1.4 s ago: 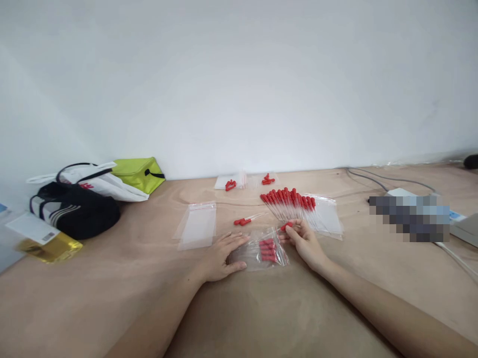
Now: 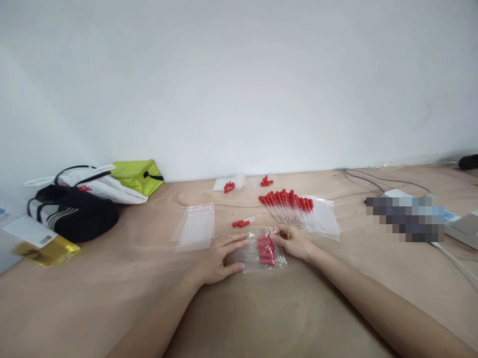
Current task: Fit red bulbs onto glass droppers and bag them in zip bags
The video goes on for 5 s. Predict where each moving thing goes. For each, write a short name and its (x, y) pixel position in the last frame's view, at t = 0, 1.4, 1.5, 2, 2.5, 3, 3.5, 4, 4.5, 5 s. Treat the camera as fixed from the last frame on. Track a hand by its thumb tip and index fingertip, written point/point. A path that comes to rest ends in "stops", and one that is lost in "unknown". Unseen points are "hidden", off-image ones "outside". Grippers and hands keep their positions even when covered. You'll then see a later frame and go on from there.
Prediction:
clear zip bag: (258, 253) (188, 232) (186, 236) (183, 226) stops
clear zip bag: (198, 227) (198, 227) (198, 227) (204, 217) (201, 219) (245, 238) (251, 252) (257, 253) stops
glass dropper with red bulb: (248, 222) (248, 222) (248, 222) (248, 222) (248, 222) (248, 222) (248, 222) (248, 222) (248, 222) (272, 210)
left hand: (244, 266)/(249, 243) (175, 221)/(179, 222) (177, 222)/(181, 227) (211, 229)/(205, 227) (207, 225)/(204, 226) (239, 245)/(241, 245) (261, 278)/(266, 254) (253, 268)/(261, 243) (252, 268)/(258, 246) (252, 268)/(258, 248)
right hand: (268, 237)/(274, 241) (264, 243)/(268, 248) (264, 244)/(268, 248) (264, 246)/(267, 249) (264, 247)/(268, 249) (268, 235)/(272, 241) (266, 250)/(271, 244) (267, 253)/(278, 255) (254, 223)/(253, 224) (271, 211)/(271, 204)

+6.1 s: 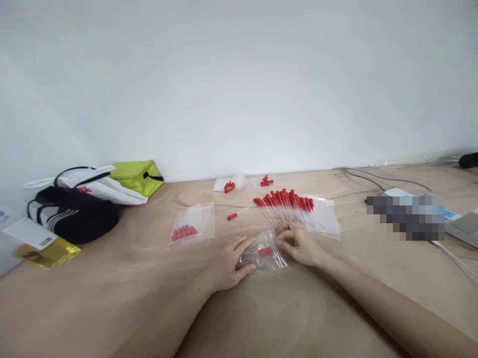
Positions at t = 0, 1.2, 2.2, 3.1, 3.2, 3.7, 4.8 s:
glass dropper with red bulb: (240, 212) (263, 200) (274, 246) (260, 250) stops
glass dropper with red bulb: hidden hidden hidden (268, 204) (268, 203) (298, 223) (260, 245)
right hand: (278, 241)/(275, 245) (263, 213)/(260, 193) (278, 246)/(278, 243) (268, 209)/(266, 205) (269, 209)/(266, 206) (294, 220)/(304, 204) (276, 249)/(269, 250)

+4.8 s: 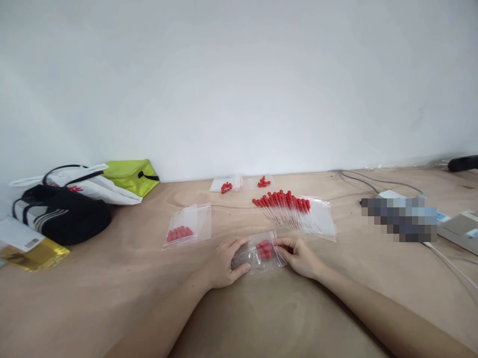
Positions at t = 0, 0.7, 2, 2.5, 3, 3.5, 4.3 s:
glass dropper with red bulb: hidden (264, 212) (291, 232) (308, 231) (304, 233) (284, 238) (259, 244)
right hand: (273, 250)/(266, 251) (263, 213)/(267, 213) (282, 233)/(284, 236) (305, 236)/(305, 239) (302, 238)/(302, 241) (282, 240)/(278, 239) (269, 237)/(273, 236)

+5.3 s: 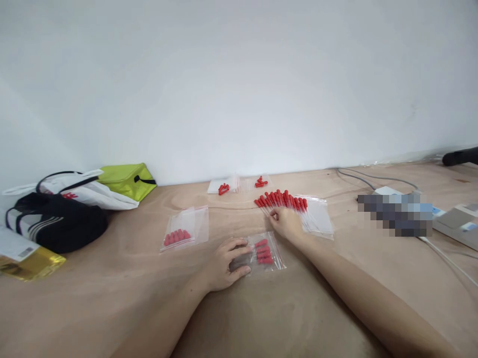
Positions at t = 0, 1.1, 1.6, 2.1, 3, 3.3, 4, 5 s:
glass dropper with red bulb: (269, 212) (275, 209) (291, 227) (290, 231) (260, 243) (258, 244) hidden hidden
right hand: (271, 217)/(271, 218) (271, 210)/(273, 201) (289, 223)/(297, 218) (294, 227)/(299, 226) (271, 241)/(275, 244) (270, 243)/(277, 245) (269, 248)/(270, 249) (264, 254)/(266, 252)

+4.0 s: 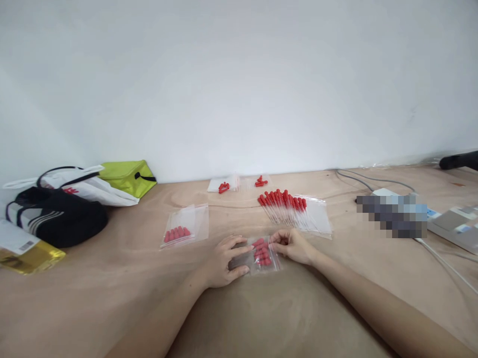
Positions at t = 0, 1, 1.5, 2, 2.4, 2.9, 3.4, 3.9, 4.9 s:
clear zip bag: (255, 257) (255, 256) (256, 257) (255, 256) (248, 267) (252, 237) (248, 218) (221, 214) (222, 213)
clear zip bag: (196, 221) (196, 221) (196, 221) (196, 221) (196, 221) (198, 219) (219, 239) (245, 263) (254, 259)
left hand: (246, 271)/(255, 249) (248, 274)/(256, 251) (249, 277)/(260, 257) (249, 259)/(255, 244) (259, 261)/(256, 246) (214, 227)/(209, 219) (244, 268)/(241, 245) (251, 294)/(259, 290) (256, 272)/(259, 247)
right hand: (267, 246)/(269, 247) (263, 251)/(264, 250) (263, 250)/(264, 253) (269, 236)/(274, 244) (264, 251)/(266, 241) (268, 235)/(273, 236) (262, 216)/(258, 215) (229, 227)/(224, 221) (278, 267)/(272, 256)

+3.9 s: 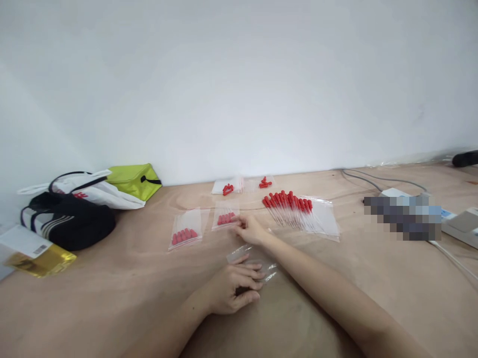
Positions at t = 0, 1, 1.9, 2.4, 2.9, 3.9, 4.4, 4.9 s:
clear zip bag: (252, 266) (261, 262) (260, 262) (264, 258) (267, 258) (267, 251) stops
glass dropper with red bulb: hidden hidden hidden hidden (291, 207) (291, 233) (265, 253) (263, 252)
left hand: (259, 297)/(266, 293) (263, 275)/(265, 249) (263, 273)/(264, 245) (252, 268)/(259, 253) (256, 268)/(261, 253) (256, 262)/(260, 246) (255, 261)/(259, 248) (251, 254)/(249, 255)
right hand: (234, 228)/(230, 223) (285, 270)/(279, 259) (294, 313)/(265, 275) (287, 265)/(280, 259) (285, 202)/(288, 207) (296, 229)/(299, 226) (279, 253)/(276, 251) (292, 194)/(295, 192)

